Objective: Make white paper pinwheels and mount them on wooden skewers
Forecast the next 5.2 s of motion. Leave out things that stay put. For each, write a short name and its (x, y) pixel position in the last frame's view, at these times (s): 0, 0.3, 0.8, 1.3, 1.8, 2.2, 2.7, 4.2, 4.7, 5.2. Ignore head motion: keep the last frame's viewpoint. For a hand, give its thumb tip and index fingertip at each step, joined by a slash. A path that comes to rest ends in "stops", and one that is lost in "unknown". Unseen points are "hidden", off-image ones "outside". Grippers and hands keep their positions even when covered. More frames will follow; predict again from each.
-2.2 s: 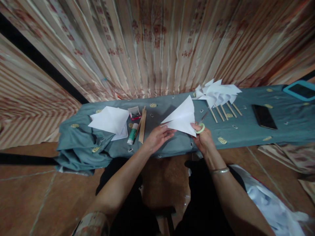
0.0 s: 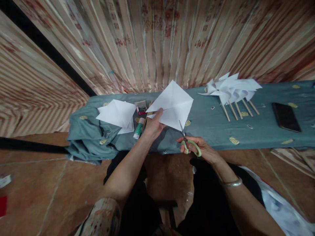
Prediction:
white paper square: (172, 105) (171, 105) (171, 105) (173, 106) (175, 108) (175, 109) (177, 109) (174, 112) stops
left hand: (165, 108)/(163, 108) (164, 108)/(161, 108) (164, 108)/(162, 108) (166, 109)/(163, 109) (167, 110)/(165, 109) (168, 111)/(166, 111) (168, 112)/(167, 112) (166, 114)/(163, 113) stops
right hand: (186, 145)/(177, 142) (184, 145)/(177, 142) (182, 144)/(177, 143) (182, 144)/(176, 142) (182, 143)/(177, 142) (181, 143)/(178, 142) (181, 143)/(179, 143) (177, 142)/(175, 141) (177, 143)/(176, 141) (175, 145)/(174, 144)

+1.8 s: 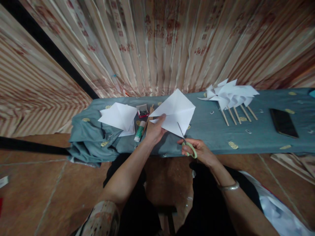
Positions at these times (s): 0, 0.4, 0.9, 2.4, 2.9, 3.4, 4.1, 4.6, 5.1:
white paper square: (175, 112) (176, 113) (178, 114) (175, 116) (175, 116) (175, 116) (185, 134) (200, 124) (182, 120)
green-handled scissors: (185, 141) (185, 141) (185, 141) (182, 141) (183, 141) (181, 143) (217, 131) (219, 126) (203, 124)
left hand: (168, 114)/(166, 113) (169, 115)/(167, 115) (169, 116)/(168, 116) (167, 118)/(164, 117) (167, 119)/(166, 118) (167, 118)/(165, 117) (179, 130)/(174, 129) (185, 129)/(185, 126) (186, 131)/(178, 123)
right hand: (182, 147)/(177, 145) (181, 147)/(178, 146) (181, 146)/(179, 146) (178, 146)/(176, 145) (177, 146)/(176, 145) (176, 148)/(175, 147) (204, 139)/(206, 131) (205, 130)/(207, 128) (191, 126)/(193, 125)

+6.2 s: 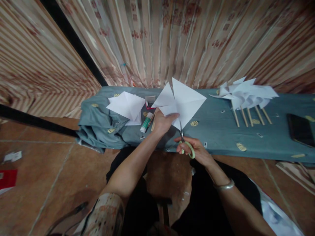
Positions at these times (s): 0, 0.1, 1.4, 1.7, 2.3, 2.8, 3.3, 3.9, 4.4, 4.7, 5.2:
white paper square: (180, 104) (180, 104) (180, 104) (179, 104) (179, 103) (179, 103) (178, 104) (181, 107) (183, 108) (184, 109) (185, 109)
left hand: (179, 115)/(174, 111) (179, 115)/(174, 112) (180, 115)/(175, 111) (180, 115)/(175, 111) (179, 114)/(174, 109) (178, 114)/(173, 110) (175, 113)/(172, 110) (178, 115)/(175, 111) (180, 118)/(177, 112) (181, 120)/(177, 114) (182, 120)/(179, 116)
right hand: (178, 145)/(174, 143) (178, 144)/(174, 143) (179, 143)/(176, 144) (178, 145)/(177, 143) (177, 145)/(177, 143) (177, 145)/(177, 143) (177, 144)/(177, 143) (178, 143)/(178, 142) (178, 142)/(178, 142) stops

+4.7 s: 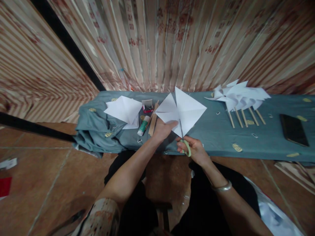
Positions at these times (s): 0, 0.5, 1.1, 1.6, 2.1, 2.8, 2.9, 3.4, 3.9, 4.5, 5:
white paper square: (180, 112) (181, 112) (181, 113) (181, 115) (178, 114) (183, 125) (185, 129) (187, 139) (183, 116) (169, 107) (169, 106)
green-handled scissors: (183, 140) (184, 138) (184, 138) (185, 138) (183, 141) (217, 131) (215, 132) (210, 134) (207, 126) (191, 133) (183, 139)
left hand: (177, 122)/(174, 117) (178, 123)/(175, 119) (179, 124)/(176, 119) (179, 125)/(176, 120) (177, 123)/(173, 118) (179, 136)/(177, 130) (179, 138)/(178, 132) (180, 145)/(179, 139) (180, 124)/(180, 124) (172, 118)/(168, 110) (171, 118)/(167, 109)
right hand: (176, 144)/(176, 143) (175, 143)/(177, 143) (176, 142)/(178, 144) (176, 141)/(178, 144) (178, 146)/(177, 146) (212, 132)/(205, 131) (209, 131)/(205, 131) (199, 139)/(200, 133) (194, 126)/(196, 124) (188, 134)/(180, 133) (181, 142)/(173, 142)

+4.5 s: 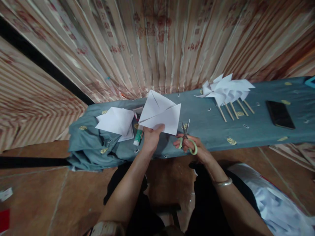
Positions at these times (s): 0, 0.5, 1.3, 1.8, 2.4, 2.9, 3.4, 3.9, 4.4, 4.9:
white paper square: (160, 114) (160, 113) (163, 114) (162, 114) (164, 117) (166, 118) (168, 119) stops
green-handled scissors: (186, 137) (178, 144) (178, 145) (178, 144) (179, 144) (179, 144) stops
left hand: (165, 125)/(160, 117) (164, 125)/(159, 116) (165, 126)/(161, 119) (165, 126)/(160, 121) (166, 128)/(161, 123) (167, 130)/(164, 124) (169, 131)/(166, 126) stops
right hand: (183, 139)/(176, 138) (177, 149)/(170, 148) (175, 150)/(171, 149) (174, 152)/(171, 148) (174, 151)/(171, 148) (175, 152)/(171, 147) (175, 150)/(171, 147) (174, 149)/(172, 147) stops

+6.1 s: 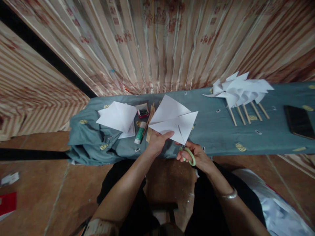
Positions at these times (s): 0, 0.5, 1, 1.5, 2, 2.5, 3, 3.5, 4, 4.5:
white paper square: (173, 119) (175, 121) (174, 120) (174, 121) (174, 120) (174, 120) (167, 114) (184, 124) (181, 128) (181, 128)
green-handled scissors: (186, 148) (187, 149) (187, 148) (187, 148) (187, 148) (187, 148) (206, 149) (221, 126) (213, 123) (211, 123)
left hand: (175, 132)/(170, 124) (177, 134)/(173, 128) (177, 134)/(173, 127) (177, 134)/(173, 127) (177, 134)/(172, 126) (177, 133)/(173, 127) (174, 126)/(167, 119) (191, 135)/(184, 131) (178, 145)/(179, 144) (143, 138)/(140, 128)
right hand: (179, 153)/(175, 149) (178, 153)/(177, 151) (178, 153)/(177, 150) (178, 152)/(177, 150) (178, 151)/(178, 151) (178, 152)/(179, 151) (197, 154)/(198, 148) (216, 132)/(224, 126) (211, 128)/(218, 127) (195, 127)/(197, 124)

